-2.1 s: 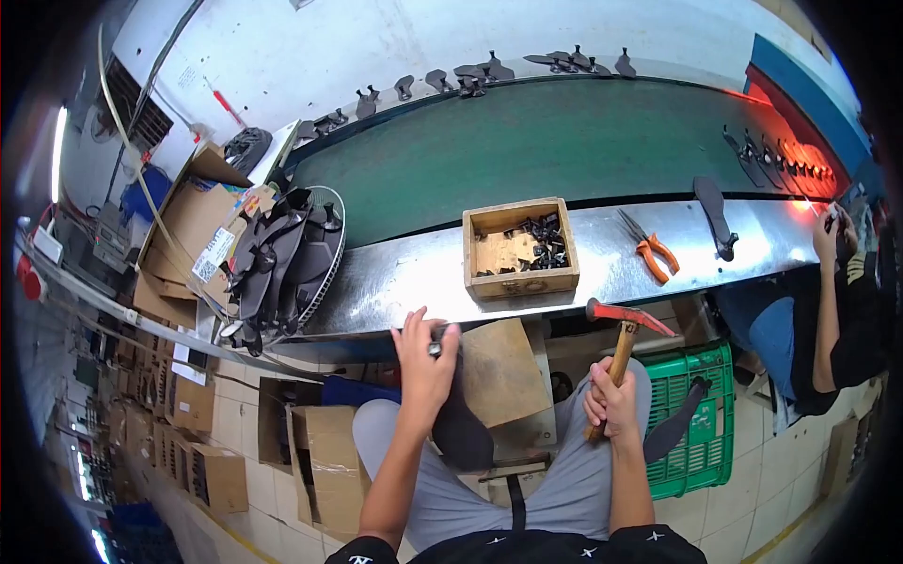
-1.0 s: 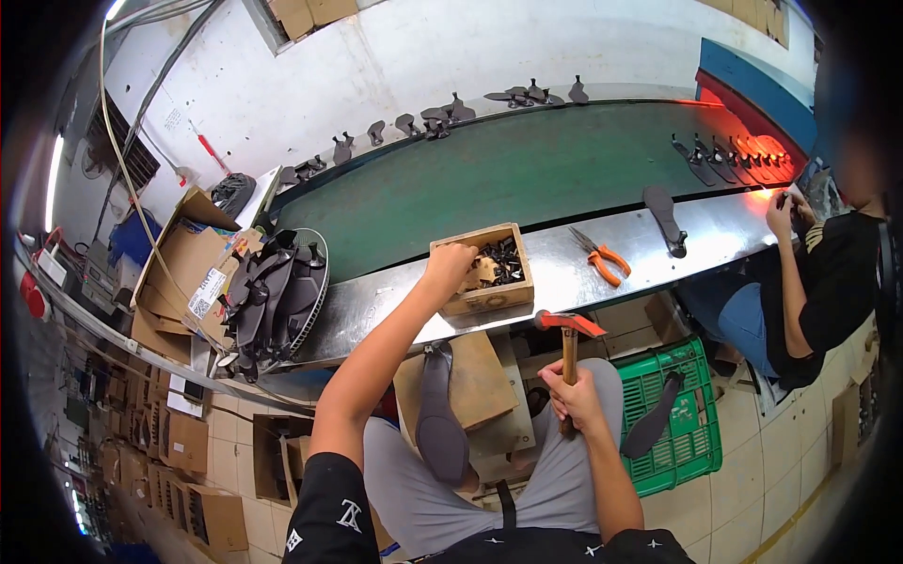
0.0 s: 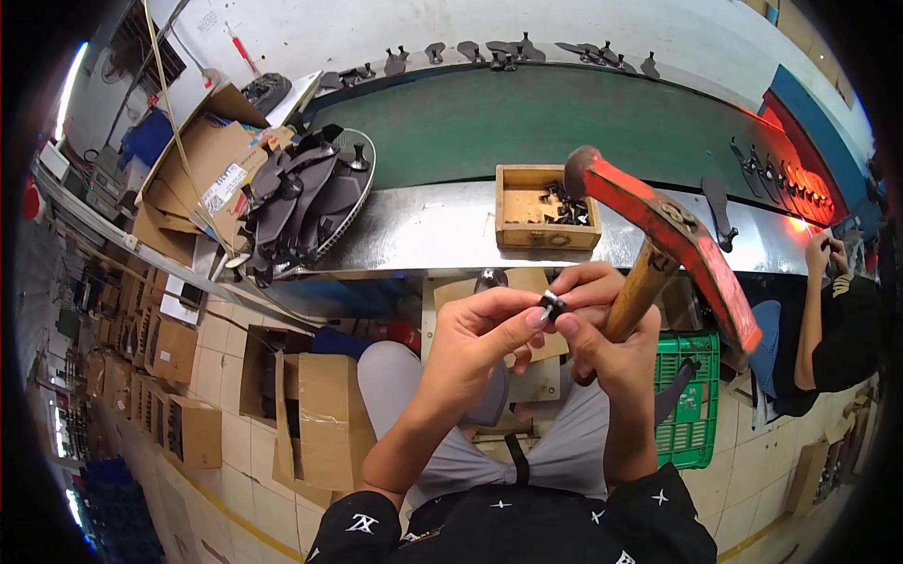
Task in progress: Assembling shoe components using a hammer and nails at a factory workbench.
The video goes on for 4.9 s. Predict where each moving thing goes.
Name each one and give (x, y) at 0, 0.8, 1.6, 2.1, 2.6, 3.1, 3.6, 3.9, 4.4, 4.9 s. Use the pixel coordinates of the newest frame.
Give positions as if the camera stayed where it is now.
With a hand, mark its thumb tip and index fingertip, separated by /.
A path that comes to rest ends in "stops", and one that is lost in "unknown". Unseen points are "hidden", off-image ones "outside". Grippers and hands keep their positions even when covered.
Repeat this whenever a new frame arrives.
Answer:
red-headed hammer with wooden handle: (652, 268) (597, 286) (488, 276) (494, 279) (466, 292) (522, 319) (491, 319) (502, 336) (518, 316) (494, 328)
dark high-heeled shoe sole: (490, 384) (485, 361) (508, 369) (509, 371) (509, 376) (508, 370) (509, 373) (513, 373) (510, 360) (476, 457)
small black heel tip with pin: (552, 306) (548, 290) (499, 288) (502, 295) (501, 296) (500, 296) (499, 292) (499, 290) (498, 286) (483, 391)
left hand: (533, 313)/(545, 305) (483, 278)/(464, 255) (502, 299)/(496, 279) (501, 306)/(495, 286) (502, 309)/(495, 290) (498, 307)/(500, 289) (497, 310)/(496, 287) (510, 323)/(474, 258) (498, 317)/(493, 286) (489, 412)/(496, 403)
right hand: (558, 322)/(563, 296) (561, 296)/(560, 282) (509, 285)/(505, 273) (521, 294)/(514, 278) (514, 305)/(507, 288) (551, 356)/(555, 325) (524, 355)/(528, 324) (537, 353)/(544, 327) (547, 341)/(545, 325) (536, 356)/(519, 318)

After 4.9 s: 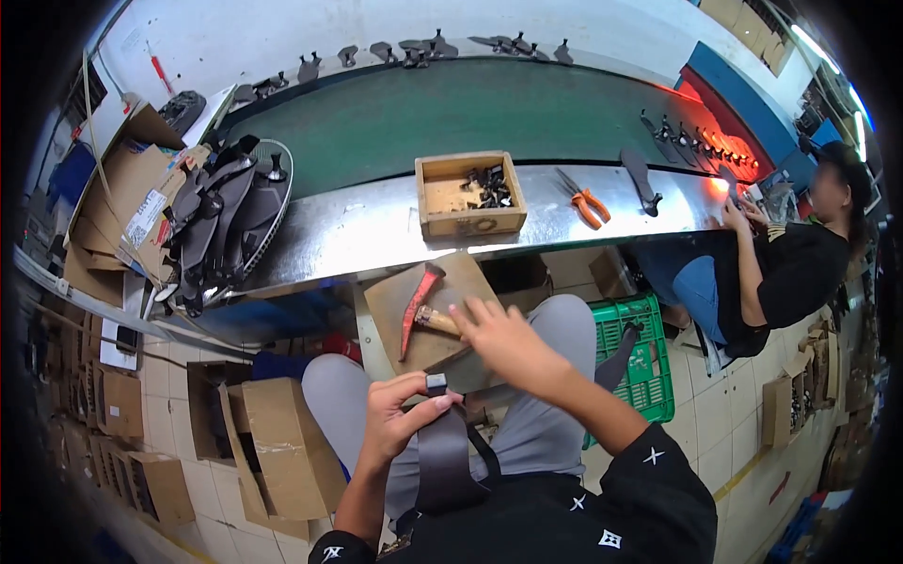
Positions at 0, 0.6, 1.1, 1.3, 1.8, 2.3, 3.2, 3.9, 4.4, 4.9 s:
orange-handled pliers: (583, 200) (583, 191) (541, 393) (543, 389) (540, 393) (549, 384) (543, 394) (567, 369) (547, 394) (542, 390)
dark high-heeled shoe sole: (444, 451) (479, 459) (487, 461) (495, 466) (486, 464) (485, 471) (491, 470) (492, 471) (499, 473) (496, 461)
small black heel tip with pin: (436, 382) (460, 388) (481, 392) (490, 395) (482, 389) (479, 394) (483, 395) (484, 401) (490, 400) hidden
left hand: (448, 402)/(452, 393) (485, 403)/(482, 419) (490, 408)/(495, 420) (498, 413)/(507, 423) (486, 400)/(499, 414) (484, 410)/(486, 437) (488, 416)/(502, 427) (489, 423)/(500, 436) (495, 419)/(507, 426) (490, 409)/(501, 420)
right hand: (480, 341)/(457, 306) (577, 194)/(568, 203) (577, 415)/(562, 411) (588, 408)/(568, 398) (577, 414)/(561, 403) (597, 407)/(581, 405) (584, 413)/(574, 405) (608, 398)/(599, 391) (595, 410)/(577, 401) (589, 409)/(569, 406)

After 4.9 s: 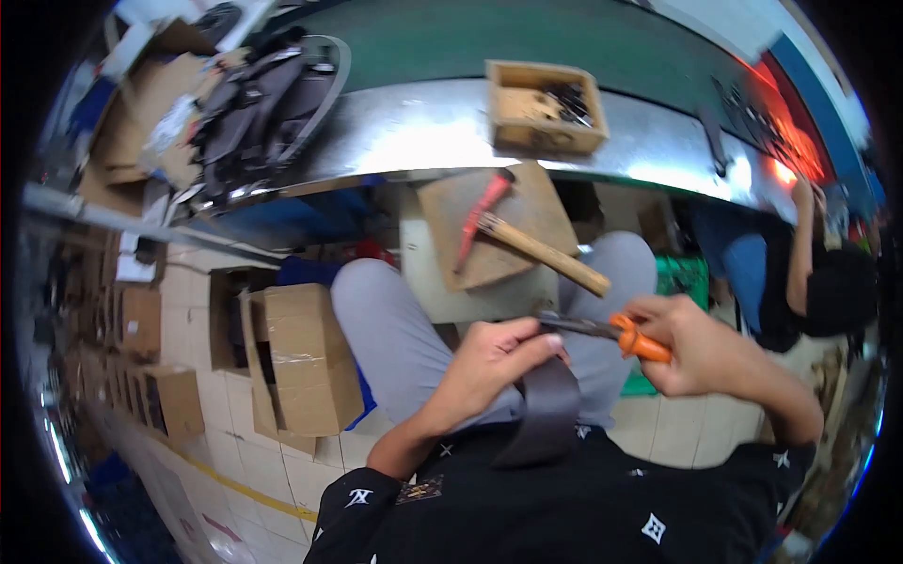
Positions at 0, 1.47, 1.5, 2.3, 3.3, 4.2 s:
red-headed hammer with wooden handle: (511, 235) (511, 235) (511, 235) (500, 232) (650, 238) (679, 216)
orange-handled pliers: (615, 331) (645, 134) stops
dark high-heeled shoe sole: (546, 402) (734, 153) (731, 146) hidden hidden hidden
dark high-heeled shoe sole: hidden hidden hidden (446, 302) (505, 287) (505, 287)
left hand: (551, 342)/(558, 357) (164, 154)/(159, 160) (153, 155)/(144, 161) (399, 202)/(320, 153) (530, 106)/(526, 100) (589, 224)/(599, 205)
right hand: (653, 363)/(633, 356) (746, 159)/(745, 160) (750, 153)/(747, 155) (509, 256)/(540, 220) (644, 231)/(635, 248) (637, 235)/(621, 206)

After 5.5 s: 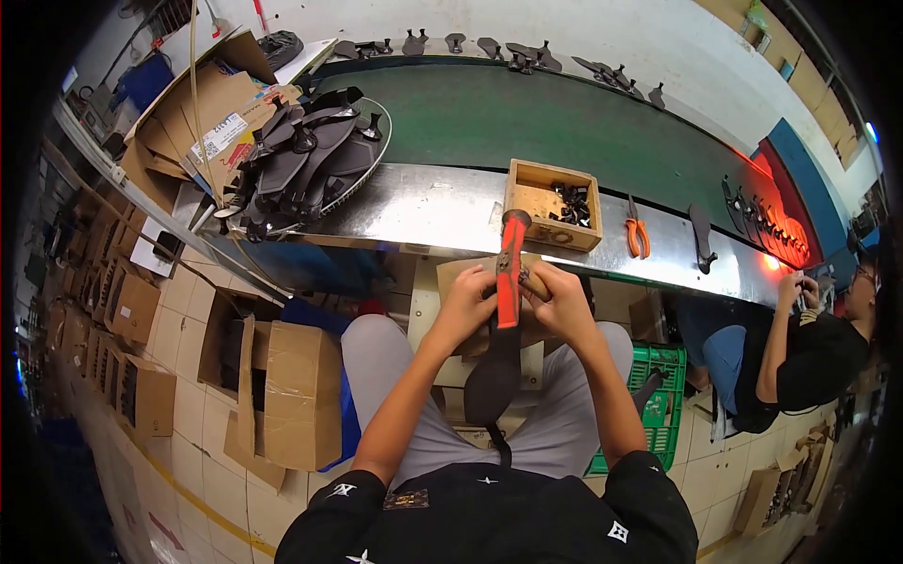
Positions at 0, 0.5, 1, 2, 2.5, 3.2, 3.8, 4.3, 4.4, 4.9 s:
red-headed hammer with wooden handle: (515, 274) (561, 276) (547, 298) (540, 296) (539, 294) (549, 313) (612, 316) (560, 297) (544, 286) (497, 313)
dark high-heeled shoe sole: (497, 360) (497, 358) (498, 363) (497, 351) (497, 351) (502, 354) (499, 352) (501, 353) (498, 354) (511, 437)
small black heel tip with pin: hidden (512, 284) (508, 281) (500, 277) (499, 278) (499, 277) (499, 275) (500, 276) (501, 287) (507, 363)
left hand: (509, 296)/(510, 281) (512, 296)/(513, 281) (512, 296)/(517, 282) (500, 287)/(504, 269) (499, 289)/(503, 271) (498, 285)/(501, 269) (501, 310)/(462, 236) (502, 307)/(471, 237) (496, 311)/(492, 268) (512, 387)/(513, 390)
right hand: (520, 292)/(524, 278) (547, 299)/(548, 284) (544, 326)/(546, 309) (534, 302)/(524, 296) (530, 300)/(520, 295) (540, 332)/(539, 319) (577, 348)/(586, 311) (547, 319)/(546, 301) (540, 302)/(538, 283) (520, 336)/(514, 306)

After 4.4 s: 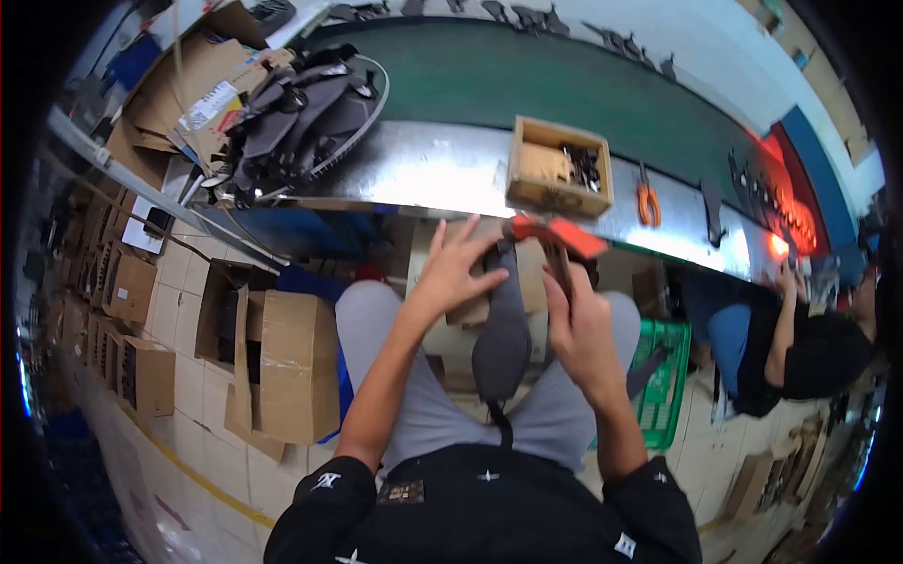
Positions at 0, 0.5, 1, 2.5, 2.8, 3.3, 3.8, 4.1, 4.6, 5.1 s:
red-headed hammer with wooden handle: (556, 254) (504, 281) (515, 294) stops
orange-handled pliers: (646, 196) (646, 196) (652, 190) (601, 347) (602, 349) (603, 355) (605, 361) (605, 364) (604, 357) (666, 207)
dark high-heeled shoe sole: (502, 324) (513, 414) (517, 420) (535, 425) (537, 425) (537, 426) (530, 431) (529, 435) (528, 429) (375, 198)
small black heel tip with pin: (507, 252) (514, 338) (520, 346) (539, 344) (540, 344) (538, 342) (534, 352) (535, 357) (533, 351) hidden
left hand: (501, 278)/(498, 232) (519, 365)/(519, 368) (528, 366)/(533, 374) (546, 369)/(549, 379) (547, 367)/(549, 379) (543, 363)/(549, 376) (537, 376)/(544, 391) (540, 381)/(544, 395) (539, 371)/(543, 385) (276, 200)/(290, 201)
right hand: (550, 271)/(548, 250) (526, 306)/(521, 273) (648, 194)/(657, 199) (641, 387)/(612, 360) (641, 391)/(612, 359) (629, 397)/(615, 377) (636, 395)/(617, 378) (636, 399)/(618, 382) (633, 393)/(620, 378) (666, 214)/(668, 209)

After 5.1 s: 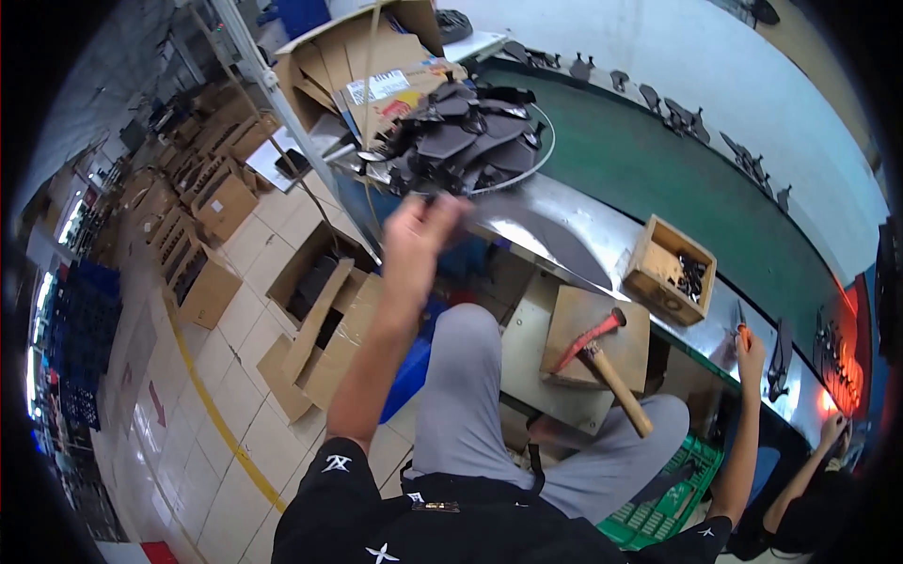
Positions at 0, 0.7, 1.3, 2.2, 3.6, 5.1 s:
red-headed hammer with wooden handle: (602, 367) (602, 367) (602, 367) (600, 363) (738, 428) (705, 491)
dark high-heeled shoe sole: hidden hidden (460, 109) (554, 310) (639, 391) (639, 391)
dark high-heeled shoe sole: (783, 358) (799, 367) (824, 350) hidden hidden hidden
left hand: (450, 200)/(457, 206) (355, 130)/(339, 126) (439, 115)/(439, 86) (540, 288)/(538, 273) (716, 315)/(711, 315) (646, 250)/(642, 248)
right hand: (741, 337)/(744, 332) (770, 385)/(784, 386) (816, 317)/(814, 320) (622, 402)/(636, 367) (712, 393)/(709, 375) (691, 467)/(683, 473)

